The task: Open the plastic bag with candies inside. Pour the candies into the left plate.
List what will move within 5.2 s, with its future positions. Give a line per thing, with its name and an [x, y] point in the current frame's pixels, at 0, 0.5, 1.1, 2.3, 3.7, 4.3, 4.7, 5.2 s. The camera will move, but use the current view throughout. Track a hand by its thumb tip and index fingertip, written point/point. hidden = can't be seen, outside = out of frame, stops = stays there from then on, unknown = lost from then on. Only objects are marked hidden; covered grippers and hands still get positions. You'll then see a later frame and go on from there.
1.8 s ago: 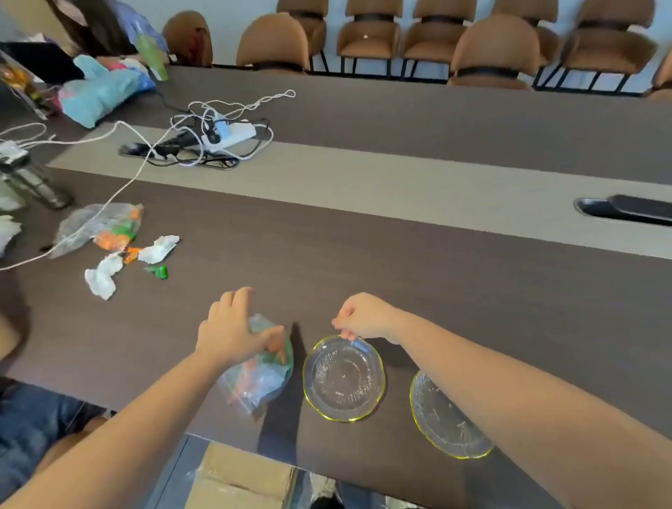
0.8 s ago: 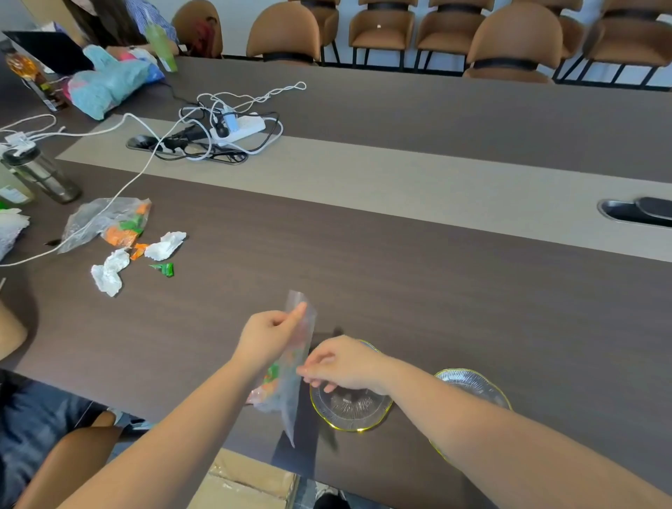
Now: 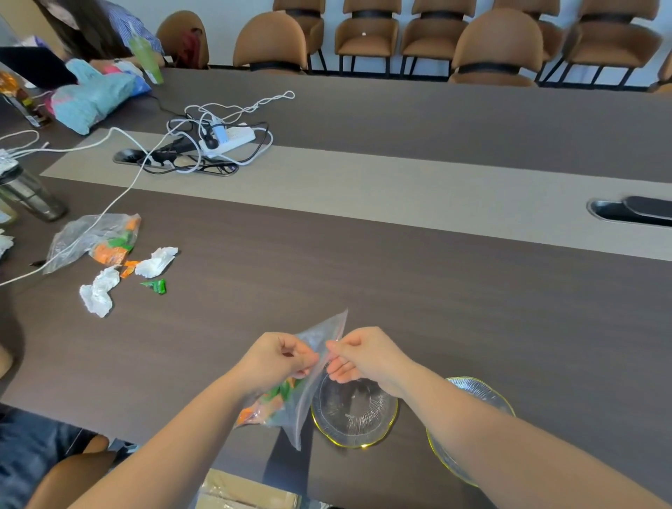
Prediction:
clear plastic zip bag: [299, 386] [296, 393] [288, 380] [291, 355] [376, 321] [394, 371] [392, 384] [379, 392]
orange and green wrapped candies: [270, 401] [265, 405] [258, 394] [275, 379] [387, 363] [443, 378] [431, 381] [406, 381]
left hand: [319, 356]/[315, 362] [333, 361]/[318, 366] [322, 345]/[314, 349] [265, 294]/[270, 285] [326, 248]/[336, 243] [324, 366]/[329, 363] [339, 383]/[339, 390] [293, 357]/[298, 353]
right hand: [326, 343]/[327, 360] [325, 352]/[329, 360] [330, 345]/[332, 345] [372, 330]/[373, 318] [423, 318]/[377, 320] [446, 335]/[439, 342] [432, 352]/[436, 351] [396, 360]/[416, 352]

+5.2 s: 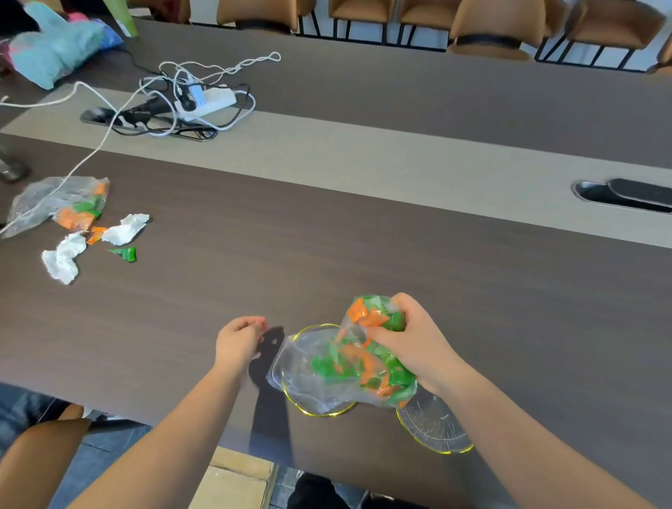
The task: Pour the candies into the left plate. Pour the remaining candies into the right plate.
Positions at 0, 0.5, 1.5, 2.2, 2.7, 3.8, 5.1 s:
clear plastic zip bag: [344, 362] [346, 340] [358, 336] [351, 326] [457, 333] [483, 367] [508, 366]
orange and green wrapped candies: [373, 352] [363, 343] [371, 341] [375, 337] [491, 336] [446, 368] [434, 388]
left hand: [263, 328]/[268, 324] [317, 323]/[319, 309] [300, 342]/[299, 341] [292, 326]/[285, 324] [395, 301]/[392, 296] [486, 352]/[494, 315] [486, 320]/[489, 315]
right hand: [364, 331]/[384, 324] [359, 309]/[383, 303] [388, 308]/[411, 301] [387, 303]/[411, 297] [512, 317]/[525, 300] [488, 345]/[509, 326] [569, 367]/[587, 362]

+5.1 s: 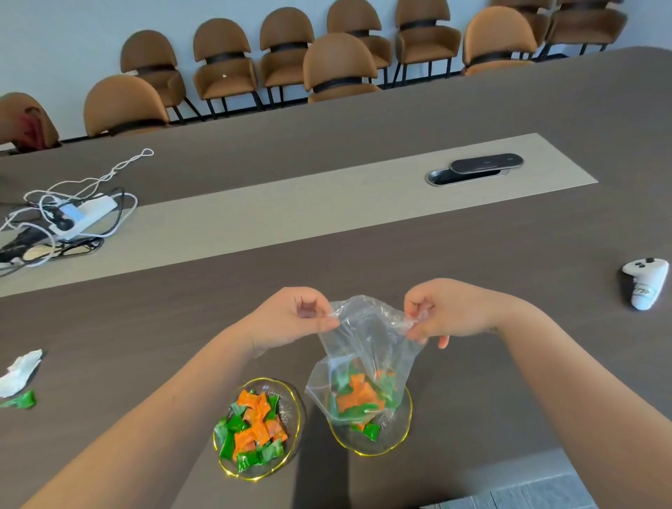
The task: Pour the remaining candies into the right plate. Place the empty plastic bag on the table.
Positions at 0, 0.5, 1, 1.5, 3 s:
clear plastic zip bag: [364, 355] [363, 354] [356, 347] [284, 302] [148, 437]
orange and green wrapped candies: [363, 396] [363, 398] [361, 412] stops
left hand: [338, 324]/[334, 320] [329, 336]/[323, 334] [316, 316]/[313, 317] [231, 281]/[224, 277] [106, 412]/[113, 415]
right hand: [410, 334]/[418, 325] [401, 338]/[410, 330] [391, 323]/[400, 313] [343, 277]/[344, 266] [204, 353]/[207, 347]

